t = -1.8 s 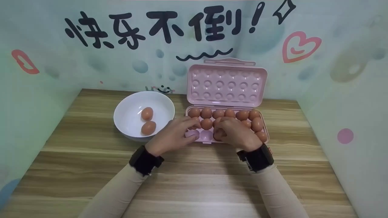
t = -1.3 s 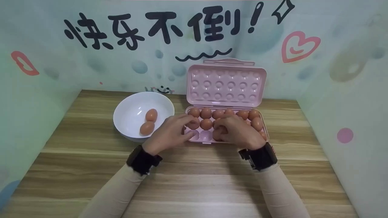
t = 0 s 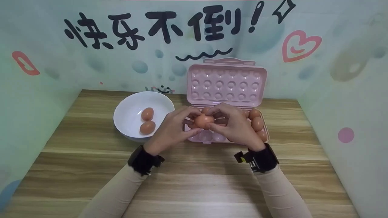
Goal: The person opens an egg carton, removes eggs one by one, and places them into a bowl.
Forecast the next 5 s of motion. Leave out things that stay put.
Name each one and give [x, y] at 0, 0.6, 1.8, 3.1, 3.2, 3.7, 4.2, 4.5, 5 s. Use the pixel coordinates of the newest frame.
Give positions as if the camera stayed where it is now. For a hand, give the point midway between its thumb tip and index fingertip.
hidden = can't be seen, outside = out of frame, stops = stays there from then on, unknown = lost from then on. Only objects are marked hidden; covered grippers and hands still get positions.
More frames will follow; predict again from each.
brown egg: [204, 122] [197, 121] [144, 116] [134, 126] [135, 126] [140, 128] stops
left hand: [201, 118] [195, 116] [144, 114] [135, 121] [135, 121] [138, 121] [153, 111] [166, 110] [182, 116]
right hand: [204, 116] [206, 117] [214, 123] [211, 128] [213, 128] [214, 128] [218, 127] [223, 129] [225, 131]

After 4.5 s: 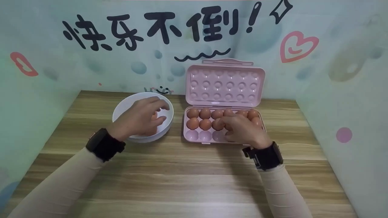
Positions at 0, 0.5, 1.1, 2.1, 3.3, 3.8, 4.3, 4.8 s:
brown egg: hidden [230, 136] [231, 135] [221, 123] [212, 124] [210, 126] [197, 121] [156, 110]
left hand: [166, 110] [181, 116] [195, 126] [200, 120] [207, 121] [209, 122] [196, 117] [157, 107]
right hand: [222, 129] [224, 130] [232, 129] [221, 117] [213, 119] [212, 122] [214, 119] [224, 121]

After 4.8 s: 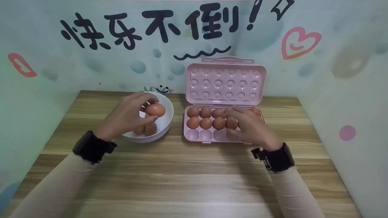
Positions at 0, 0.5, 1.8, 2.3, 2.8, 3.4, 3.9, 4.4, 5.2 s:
brown egg: [155, 110] [134, 111] [131, 126] [132, 129] [137, 123] [145, 114] stops
brown egg: hidden hidden hidden hidden hidden [244, 136] [244, 135] [244, 134] [234, 128]
left hand: [156, 107] [135, 108] [132, 122] [133, 124] [148, 115] [183, 117] [199, 127] [202, 130] [204, 124]
right hand: [224, 120] [229, 125] [230, 126] [231, 127] [232, 128] [242, 128] [242, 128] [245, 128] [234, 124]

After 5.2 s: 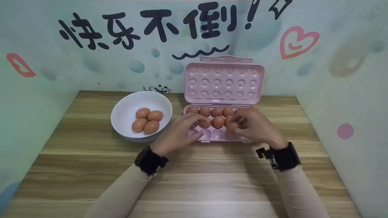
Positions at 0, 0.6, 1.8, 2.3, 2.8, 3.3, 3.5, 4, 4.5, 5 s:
brown egg: [233, 127] [215, 126] [189, 115] [155, 108] [137, 113] [136, 119] [137, 123] [137, 129] stops
left hand: [203, 123] [208, 122] [189, 112] [156, 104] [138, 110] [138, 116] [141, 119] [142, 124] [143, 121] [157, 114]
right hand: [232, 122] [216, 120] [225, 119] [232, 118] [229, 126] [228, 125] [229, 125] [228, 126] [230, 125] [240, 124]

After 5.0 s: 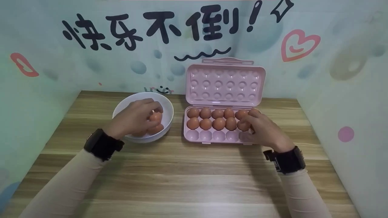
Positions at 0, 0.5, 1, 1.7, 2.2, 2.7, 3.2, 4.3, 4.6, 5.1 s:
brown egg: hidden hidden [256, 136] [256, 136] [250, 130] [231, 125] [217, 128] [173, 113] [157, 113] [144, 118]
left hand: [159, 115] [177, 116] [190, 124] [199, 130] [202, 127] [208, 123] [214, 125] [174, 110] [158, 110] [145, 115]
right hand: [241, 126] [243, 128] [255, 129] [260, 130] [249, 126] [231, 120] [218, 124] stops

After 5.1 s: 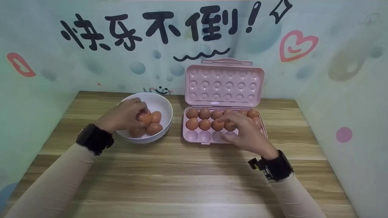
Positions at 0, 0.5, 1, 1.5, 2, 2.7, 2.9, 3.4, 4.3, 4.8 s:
brown egg: [192, 124] [192, 124] [192, 124] [192, 124] [192, 124] [192, 124] [190, 125] [190, 124] [199, 123] [196, 129]
left hand: [144, 116] [144, 119] [145, 120] [157, 114] [171, 114] [175, 119] [176, 119] [176, 120] [184, 119] [191, 124]
right hand: [218, 125] [218, 125] [217, 126] [215, 123] [205, 118] [191, 122] [189, 123] [188, 124] [199, 118] [197, 124]

